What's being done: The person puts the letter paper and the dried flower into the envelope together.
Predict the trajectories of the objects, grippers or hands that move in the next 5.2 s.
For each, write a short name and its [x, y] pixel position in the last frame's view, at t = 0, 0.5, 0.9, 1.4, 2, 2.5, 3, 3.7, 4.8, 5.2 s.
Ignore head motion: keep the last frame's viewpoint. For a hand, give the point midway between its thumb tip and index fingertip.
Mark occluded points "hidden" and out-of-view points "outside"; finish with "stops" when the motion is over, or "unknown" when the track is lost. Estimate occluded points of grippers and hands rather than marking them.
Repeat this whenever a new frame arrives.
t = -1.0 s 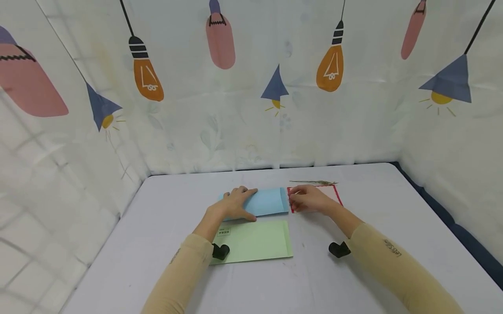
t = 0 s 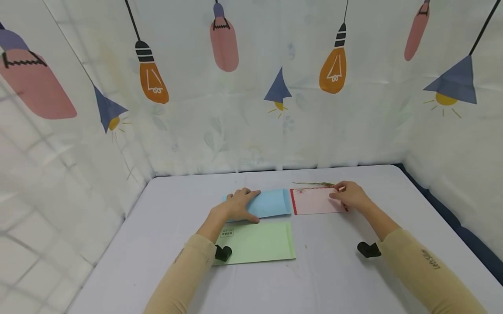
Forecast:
red-bordered pink letter paper: [318, 201] [318, 201] [319, 201] [319, 201] [319, 201] [317, 202] [318, 201] [317, 194] [311, 200] [308, 200]
right hand: [327, 194] [326, 195] [327, 195] [329, 196] [331, 196] [332, 197] [336, 192] [335, 187] [326, 193] [322, 192]

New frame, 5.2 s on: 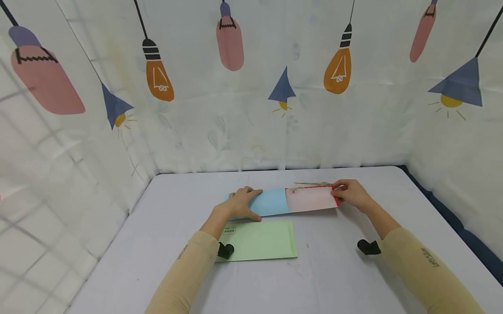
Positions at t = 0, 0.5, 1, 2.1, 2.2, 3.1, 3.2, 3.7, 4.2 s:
red-bordered pink letter paper: [310, 199] [304, 199] [296, 201] [291, 200] [291, 200] [290, 202] [289, 202] hidden hidden
right hand: [325, 192] [318, 192] [310, 194] [299, 198] [298, 198] [286, 199] [285, 199] [280, 200] [289, 196]

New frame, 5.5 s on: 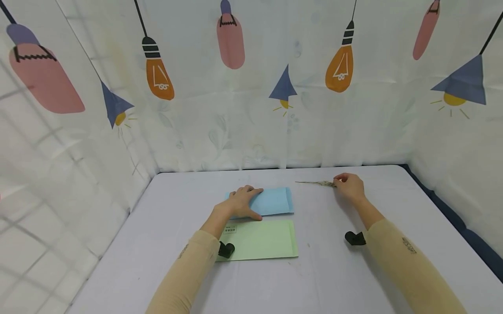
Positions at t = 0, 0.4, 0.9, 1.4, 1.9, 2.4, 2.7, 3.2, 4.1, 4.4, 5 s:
dried flower sprig: [321, 182] [321, 183] [321, 184] [323, 181] [326, 180] [323, 182] [319, 189] [312, 196] [301, 200] [298, 200] [293, 201]
right hand: [330, 181] [326, 183] [327, 187] [329, 187] [330, 186] [328, 187] [325, 191] [319, 198] [304, 198] [300, 198] [292, 201]

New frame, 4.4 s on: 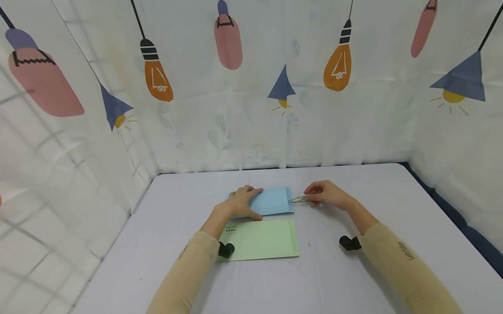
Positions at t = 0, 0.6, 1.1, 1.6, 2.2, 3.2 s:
right hand: [300, 198] [291, 200] [289, 198] [286, 199] [282, 201] [295, 197]

